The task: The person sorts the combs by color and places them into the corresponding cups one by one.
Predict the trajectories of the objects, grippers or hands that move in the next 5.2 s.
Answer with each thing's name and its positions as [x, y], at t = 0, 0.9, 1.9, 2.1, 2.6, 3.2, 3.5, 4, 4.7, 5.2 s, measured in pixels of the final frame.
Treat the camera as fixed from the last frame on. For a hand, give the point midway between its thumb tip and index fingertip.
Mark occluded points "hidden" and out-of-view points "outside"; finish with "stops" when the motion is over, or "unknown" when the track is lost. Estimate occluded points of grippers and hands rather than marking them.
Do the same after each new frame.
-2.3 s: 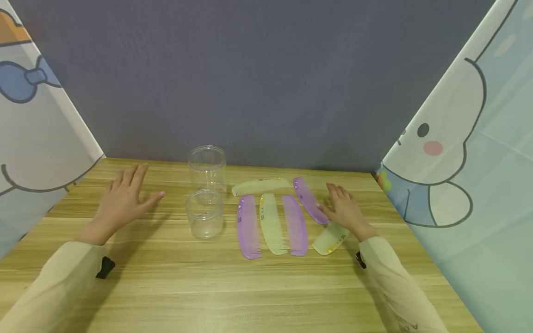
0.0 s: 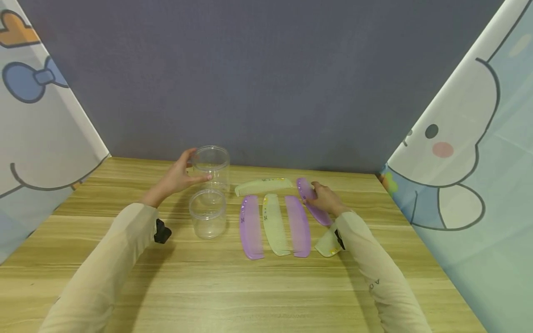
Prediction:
purple comb: [312, 202] [313, 201] [313, 198] [314, 196] [312, 189] [298, 174] [288, 169] [272, 162] [255, 144] [247, 126]
right hand: [309, 193] [310, 190] [314, 186] [316, 184] [314, 176] [300, 163] [291, 159] [276, 151] [259, 133] [251, 116]

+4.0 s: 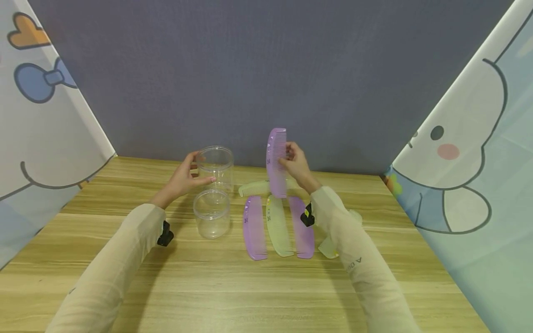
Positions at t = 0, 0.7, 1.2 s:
purple comb: [277, 163] [260, 145] [252, 127]
right hand: [280, 152] [263, 133] [256, 116]

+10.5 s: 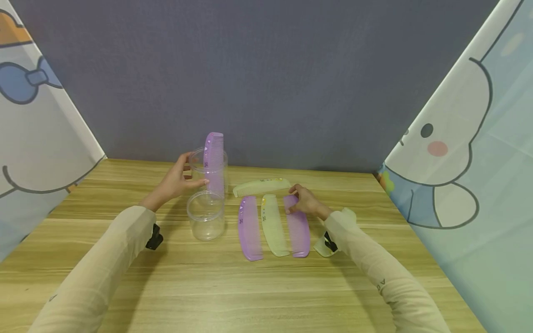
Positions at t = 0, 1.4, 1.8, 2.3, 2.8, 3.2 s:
purple comb: [298, 226] [297, 217] [297, 207] [290, 190] [278, 174] [270, 164]
right hand: [288, 204] [293, 189] [292, 179] [288, 162] [277, 147] [268, 137]

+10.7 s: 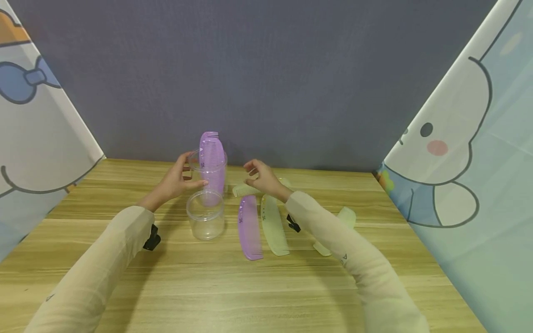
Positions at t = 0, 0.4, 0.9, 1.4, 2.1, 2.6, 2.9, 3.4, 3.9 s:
right hand: [242, 176] [246, 194] [245, 204] [244, 206] [244, 208] [243, 205] [244, 203] [247, 196] [248, 190]

